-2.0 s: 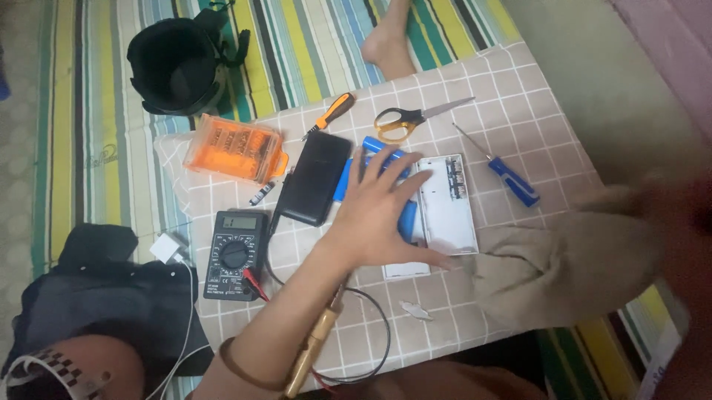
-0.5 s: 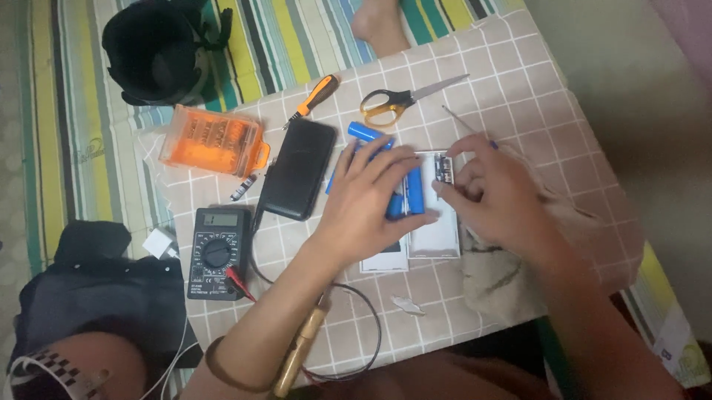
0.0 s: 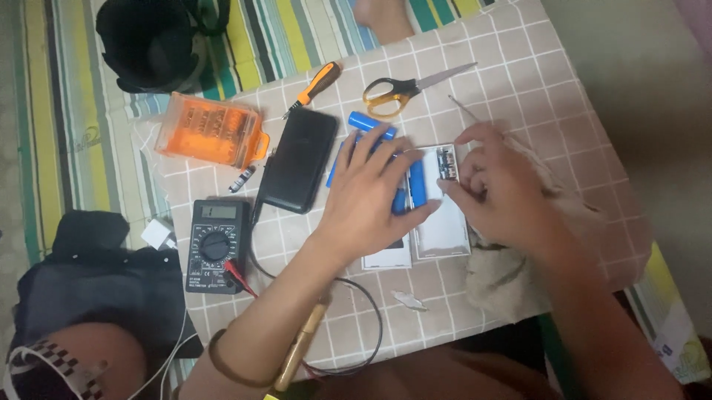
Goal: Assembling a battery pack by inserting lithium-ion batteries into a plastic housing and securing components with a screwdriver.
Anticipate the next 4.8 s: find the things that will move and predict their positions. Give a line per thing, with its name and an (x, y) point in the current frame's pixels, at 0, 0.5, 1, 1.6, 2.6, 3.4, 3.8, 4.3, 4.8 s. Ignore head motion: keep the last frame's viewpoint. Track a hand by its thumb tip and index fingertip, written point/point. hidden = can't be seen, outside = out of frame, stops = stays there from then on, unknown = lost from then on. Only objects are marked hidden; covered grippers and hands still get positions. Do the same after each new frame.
blue cylindrical battery: (399, 201) (399, 201) (399, 201) hidden (394, 218) (417, 180) stops
blue cylindrical battery: (378, 146) (378, 146) (378, 146) (378, 146) (378, 146) (378, 146) (378, 146) (378, 145) (421, 216)
left hand: (439, 205)/(425, 157) (436, 205)/(432, 153) (432, 201)/(436, 163) (433, 198)/(437, 164) (395, 251)/(394, 198) (431, 214)/(430, 156) (384, 166)/(386, 138) (382, 154)/(379, 138) (430, 202)/(424, 186)
right hand: (440, 190)/(452, 147) (442, 200)/(441, 175) (449, 201)/(445, 180) (451, 202)/(445, 181) (455, 195)/(457, 166) (448, 199)/(447, 173) (439, 209)/(442, 168) (446, 201)/(440, 163) (449, 197)/(444, 159)

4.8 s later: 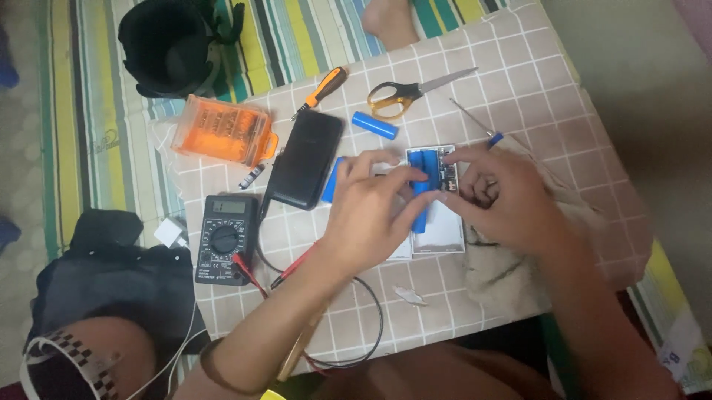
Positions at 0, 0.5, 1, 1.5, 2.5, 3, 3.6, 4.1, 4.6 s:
blue cylindrical battery: (333, 180) (333, 180) (337, 175) (341, 172) (430, 225) stops
blue cylindrical battery: (355, 186) (355, 186) (355, 186) (355, 186) (374, 185) (383, 185) (448, 221) stops
beige cloth rag: (514, 264) (514, 264) (514, 264) (514, 264) (514, 264) (514, 264) (514, 264) (524, 241) (508, 248)
left hand: (429, 198)/(424, 182) (439, 225)/(427, 200) (373, 199)/(375, 149) (355, 207)/(352, 149) (405, 222)/(406, 174) (398, 222)/(391, 164) (462, 264)/(461, 191) (436, 274)/(432, 144) (436, 259)/(417, 134)
right hand: (449, 194)/(444, 157) (452, 195)/(444, 162) (450, 195)/(445, 162) (448, 197)/(444, 165) (448, 196)/(443, 165) (448, 196)/(442, 163) (480, 174)/(477, 147) (494, 239)/(502, 211) (457, 156)/(461, 147)

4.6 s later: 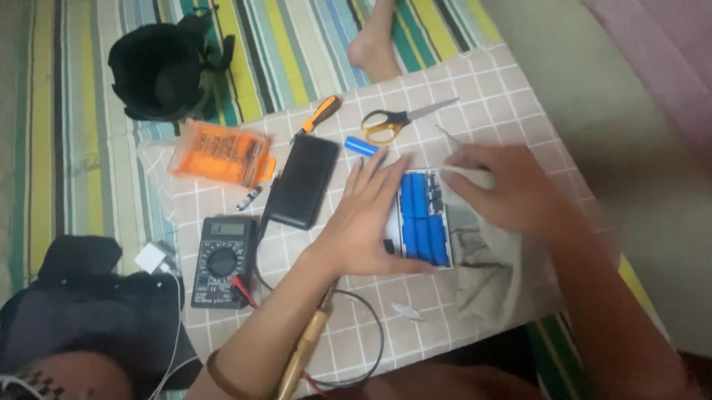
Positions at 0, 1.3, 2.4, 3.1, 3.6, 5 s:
beige cloth rag: (497, 261) (481, 292) (507, 294) (507, 276) stops
blue-handled screwdriver: (483, 164) (483, 164) (483, 164) (472, 151) (479, 118) (473, 125)
left hand: (432, 274)/(410, 157) (424, 286)/(410, 152) (426, 274)/(399, 148) (423, 271)/(395, 147) (430, 245)/(391, 145) (409, 160)/(387, 115)
right hand: (445, 177)/(448, 169) (406, 231)/(408, 215) (421, 280)/(434, 290) (514, 172)/(522, 156) (459, 86)/(464, 101) (481, 106)/(483, 109)

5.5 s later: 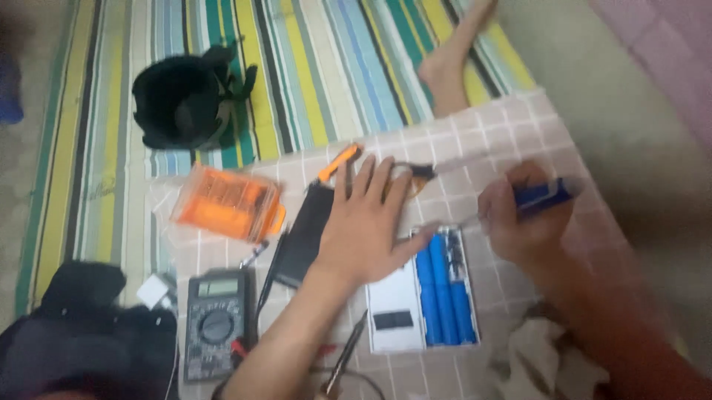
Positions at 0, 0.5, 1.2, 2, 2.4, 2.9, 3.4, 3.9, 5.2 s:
blue-handled screwdriver: (514, 204) (529, 188) (513, 196) (507, 204) stops
right hand: (493, 182)/(501, 198) (498, 167)/(506, 185) (501, 169)/(501, 180) (480, 182)/(488, 191) (488, 183)/(497, 190) (490, 183)/(493, 194) (489, 183)/(494, 193) (496, 177)/(499, 192) (491, 183)/(496, 196)

